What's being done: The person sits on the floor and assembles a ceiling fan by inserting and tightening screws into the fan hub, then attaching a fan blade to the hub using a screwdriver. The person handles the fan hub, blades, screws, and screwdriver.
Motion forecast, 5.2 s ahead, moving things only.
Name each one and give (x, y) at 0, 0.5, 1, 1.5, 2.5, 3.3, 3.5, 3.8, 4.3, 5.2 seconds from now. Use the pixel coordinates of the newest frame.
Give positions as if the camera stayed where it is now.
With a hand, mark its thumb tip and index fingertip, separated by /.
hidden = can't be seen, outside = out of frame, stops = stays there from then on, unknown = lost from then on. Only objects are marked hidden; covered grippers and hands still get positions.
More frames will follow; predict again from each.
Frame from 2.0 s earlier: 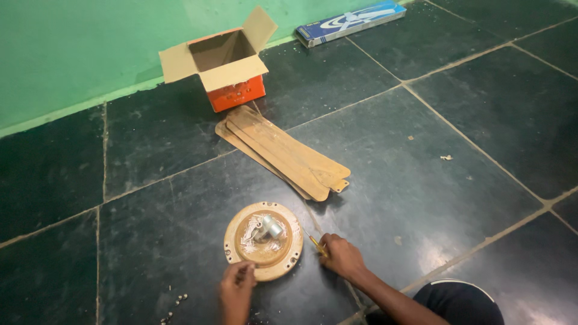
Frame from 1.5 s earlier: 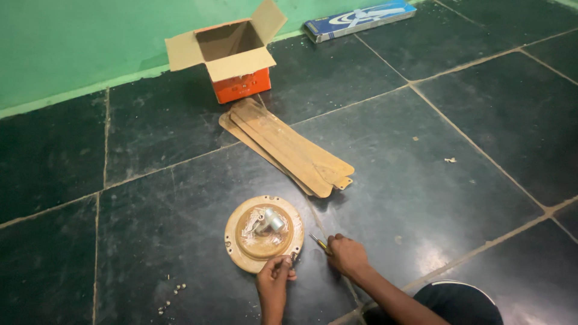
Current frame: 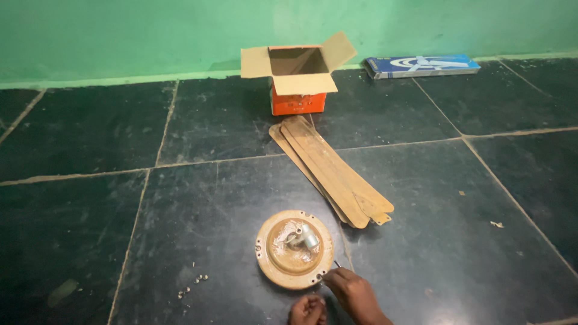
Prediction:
yellow-handled screwdriver: (339, 265) (339, 265) (338, 263) (336, 262) hidden hidden hidden hidden hidden (369, 257)
left hand: (324, 299)/(324, 297) (318, 295)/(318, 294) (315, 295)/(318, 294) (316, 294)/(318, 292) (317, 295)/(317, 293) (319, 298)/(317, 293) (319, 298)/(318, 293) (319, 298)/(318, 294) (319, 296)/(317, 290) (316, 293)/(313, 287)
right hand: (329, 286)/(326, 280) (327, 288)/(321, 277) (326, 289)/(318, 275) (324, 285)/(322, 277) (325, 284)/(323, 277) (329, 285)/(322, 277) (326, 285)/(323, 278) (321, 278)/(328, 275) (329, 279)/(322, 274) (371, 264)/(373, 252)

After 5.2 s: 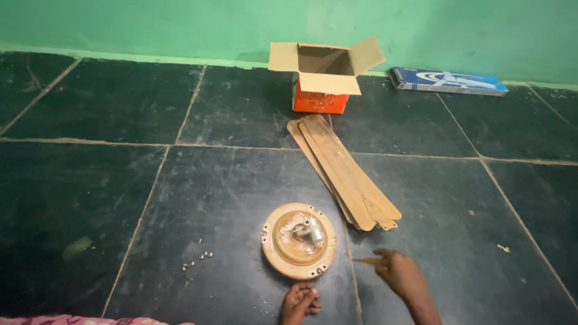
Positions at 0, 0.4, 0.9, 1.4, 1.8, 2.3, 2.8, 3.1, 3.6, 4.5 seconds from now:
yellow-handled screwdriver: (372, 262) (348, 268) (348, 267) (346, 268) (339, 268) (338, 275) (332, 270) (336, 270) (334, 273) (332, 276)
left hand: (314, 289)/(312, 284) (313, 292)/(312, 288) (312, 292)/(312, 288) (313, 292)/(313, 288) (319, 296)/(317, 287) (335, 276)/(332, 269) (339, 277)/(332, 259) (335, 274)/(333, 261) (344, 274)/(337, 265) (341, 278)/(341, 273)
right hand: (374, 269)/(377, 257) (350, 267)/(357, 261) (347, 268)/(355, 261) (345, 270)/(353, 261) (346, 276)/(342, 256) (341, 276)/(340, 266) (344, 281)/(337, 268) (339, 282)/(342, 261) (336, 282)/(341, 270) (342, 287)/(338, 270)

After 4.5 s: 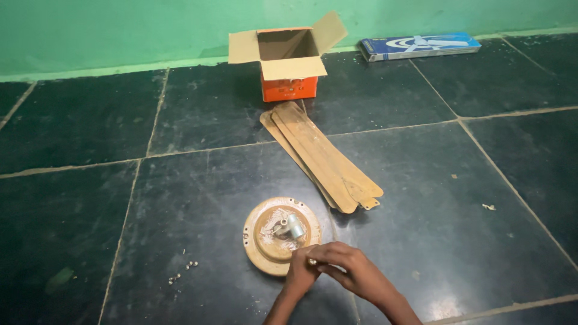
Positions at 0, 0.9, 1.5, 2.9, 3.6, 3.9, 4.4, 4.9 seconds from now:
yellow-handled screwdriver: (312, 262) (305, 259) (309, 268) (293, 275) (301, 266) (304, 265) (307, 257) (312, 255)
left hand: (324, 261)/(323, 256) (319, 266)/(318, 261) (315, 277)/(312, 265) (299, 280)/(294, 266) (263, 265)/(262, 266) (267, 267)/(273, 274) stops
right hand: (320, 273)/(313, 256) (323, 276)/(305, 264) (310, 281)/(320, 267) (310, 288)/(291, 282) (318, 276)/(295, 259) (310, 270)/(300, 258) (313, 261)/(304, 248) (316, 255)/(313, 244)

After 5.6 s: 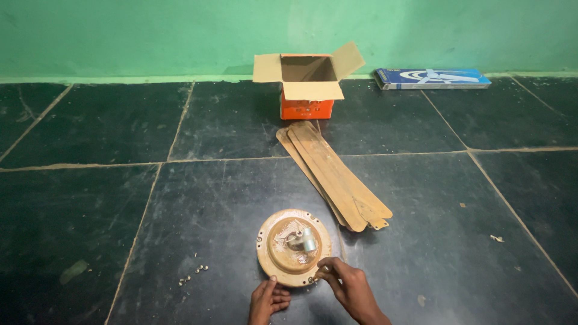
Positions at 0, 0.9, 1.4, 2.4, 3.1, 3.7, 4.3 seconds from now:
yellow-handled screwdriver: (322, 273) (319, 270) (321, 268) (346, 258) (318, 287) (311, 305) (309, 300)
left hand: (272, 277)/(280, 285) (276, 277)/(284, 285) (276, 277)/(285, 286) (278, 277)/(283, 282) (305, 303)/(303, 296) (298, 316)/(284, 297) (301, 227)/(290, 217)
right hand: (321, 274)/(323, 264) (324, 276)/(320, 259) (325, 274)/(325, 252) (346, 257)/(348, 240) (322, 277)/(330, 267) (316, 300)/(329, 287) (329, 258)/(323, 260)

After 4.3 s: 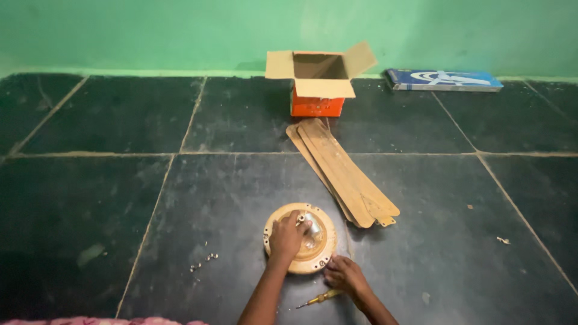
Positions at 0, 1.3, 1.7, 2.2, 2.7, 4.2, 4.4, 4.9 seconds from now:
left hand: (311, 224)/(300, 214) (303, 212)/(291, 211) (305, 216)/(293, 212) (315, 231)/(301, 219) (322, 249)/(315, 227) (298, 226)/(302, 225) (298, 226)/(293, 213) (278, 255)/(280, 241)
right hand: (337, 257)/(330, 259) (326, 259)/(316, 264) (315, 260)/(309, 264) (338, 254)/(337, 256) (324, 272)/(332, 268) (315, 269)/(323, 252) (318, 269)/(328, 251) (318, 288)/(320, 257)

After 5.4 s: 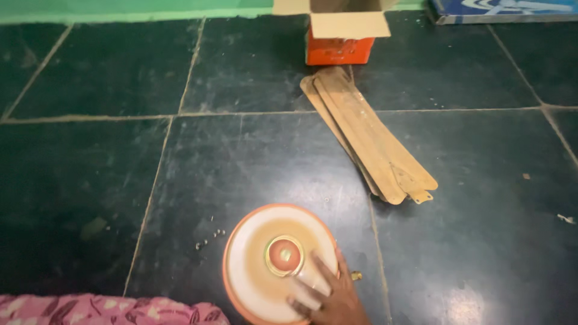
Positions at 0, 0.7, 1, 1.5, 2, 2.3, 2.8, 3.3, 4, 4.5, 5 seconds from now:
round tan ceiling fan motor hub: (282, 264) (333, 229) (322, 236) (308, 236) (308, 238) (312, 241) (311, 242) (312, 246) (315, 248) (310, 238) (311, 238)
left hand: (274, 259)/(284, 245) (340, 228)/(329, 203) (320, 241)/(311, 215) (299, 228)/(294, 215) (312, 241)/(300, 233) (316, 247)/(302, 238) (309, 242)/(300, 215) (319, 246)/(295, 246) (315, 251)/(294, 231) (322, 229)/(310, 220) (307, 233)/(303, 219)
right hand: (301, 307)/(294, 297) (354, 254)/(352, 235) (343, 261)/(343, 242) (341, 245)/(329, 241) (346, 246)/(351, 231) (338, 250)/(341, 236) (319, 265)/(327, 238) (321, 267)/(323, 237) (325, 240)/(322, 229) (329, 234)/(328, 230) (327, 235)/(328, 230)

